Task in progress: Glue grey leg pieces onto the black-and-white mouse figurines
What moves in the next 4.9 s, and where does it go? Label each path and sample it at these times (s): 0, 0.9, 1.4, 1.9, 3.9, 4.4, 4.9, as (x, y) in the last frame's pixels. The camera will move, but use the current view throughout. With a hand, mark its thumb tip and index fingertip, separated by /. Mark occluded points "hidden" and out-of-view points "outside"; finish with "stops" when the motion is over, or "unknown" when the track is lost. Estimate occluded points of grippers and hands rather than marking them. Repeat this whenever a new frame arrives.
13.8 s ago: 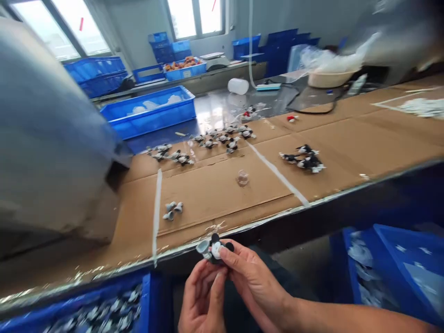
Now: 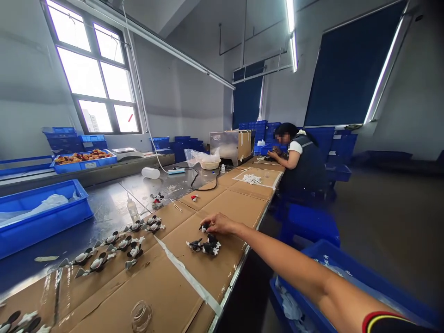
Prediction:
black-and-white mouse figurine: (206, 226) (216, 298) (197, 290) (195, 291) (154, 297) (144, 307) (142, 311)
right hand: (201, 226)/(201, 224) (213, 313)/(211, 287) (192, 301)/(195, 282) (190, 300)/(193, 284) (150, 311)/(144, 298) (141, 316)/(135, 308) (140, 317)/(134, 313)

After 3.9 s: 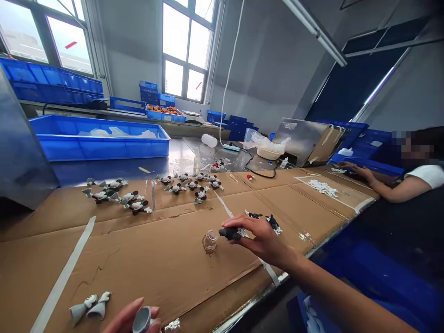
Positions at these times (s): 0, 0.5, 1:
black-and-white mouse figurine: (232, 233) (223, 235) (220, 236)
right hand: (228, 240)/(223, 229) (220, 239)/(215, 231) (219, 240)/(213, 234)

